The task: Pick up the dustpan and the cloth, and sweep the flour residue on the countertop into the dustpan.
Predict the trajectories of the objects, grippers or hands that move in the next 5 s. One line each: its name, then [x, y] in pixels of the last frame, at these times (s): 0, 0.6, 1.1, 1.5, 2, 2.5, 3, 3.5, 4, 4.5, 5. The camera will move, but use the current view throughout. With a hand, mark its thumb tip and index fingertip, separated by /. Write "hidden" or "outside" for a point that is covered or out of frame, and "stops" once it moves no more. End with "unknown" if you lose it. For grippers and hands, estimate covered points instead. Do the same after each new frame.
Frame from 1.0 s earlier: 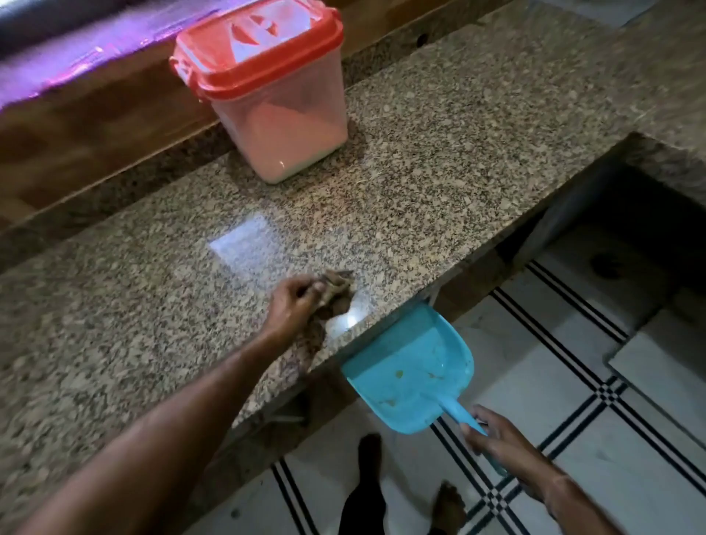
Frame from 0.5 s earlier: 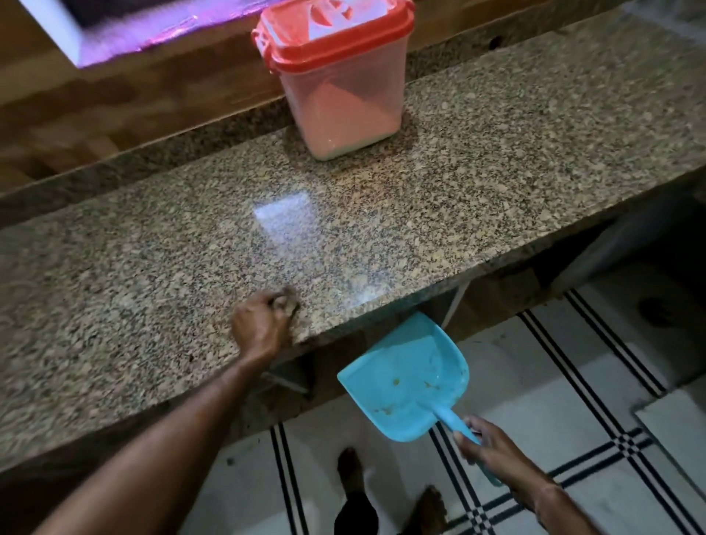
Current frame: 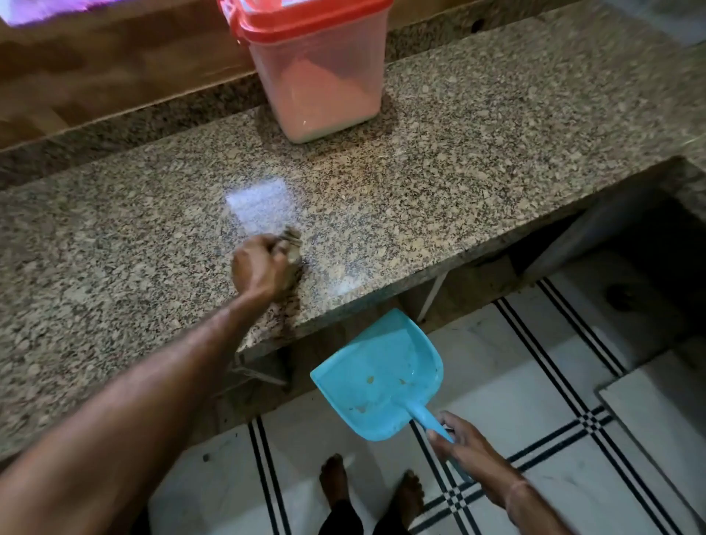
blue plastic dustpan: [382, 378] [372, 363] [367, 361] [358, 353] [358, 359] [371, 363] [343, 404] outside outside outside outside
crumpled beige cloth: [288, 253] [354, 279] [365, 296] [322, 268] [354, 270] [369, 311] [326, 377] outside outside outside outside
left hand: [282, 242]/[281, 239] [347, 275]/[337, 294] [359, 292]/[354, 308] [312, 256]/[312, 252] [351, 261]/[346, 266] [360, 305]/[361, 315] [319, 361]/[316, 364] outside outside outside outside
right hand: [426, 430]/[432, 439] [415, 414]/[422, 420] [403, 408]/[409, 416] [397, 395]/[400, 402] [394, 406]/[396, 411] [406, 413]/[410, 420] [382, 454]/[390, 460] outside outside outside outside

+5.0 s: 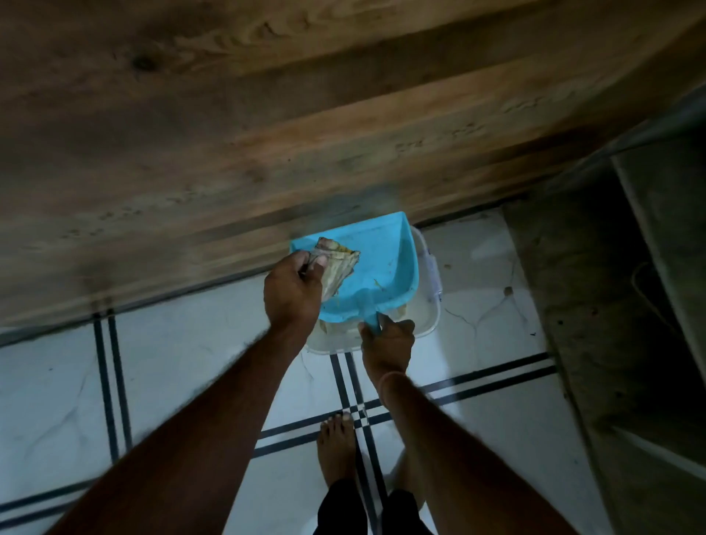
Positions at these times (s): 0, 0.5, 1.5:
crumpled beige cloth: [332, 266] [365, 310] hidden
left hand: [319, 257]/[315, 267] [365, 280]/[367, 292] unknown
right hand: [362, 325]/[375, 323] [393, 301]/[399, 266] unknown

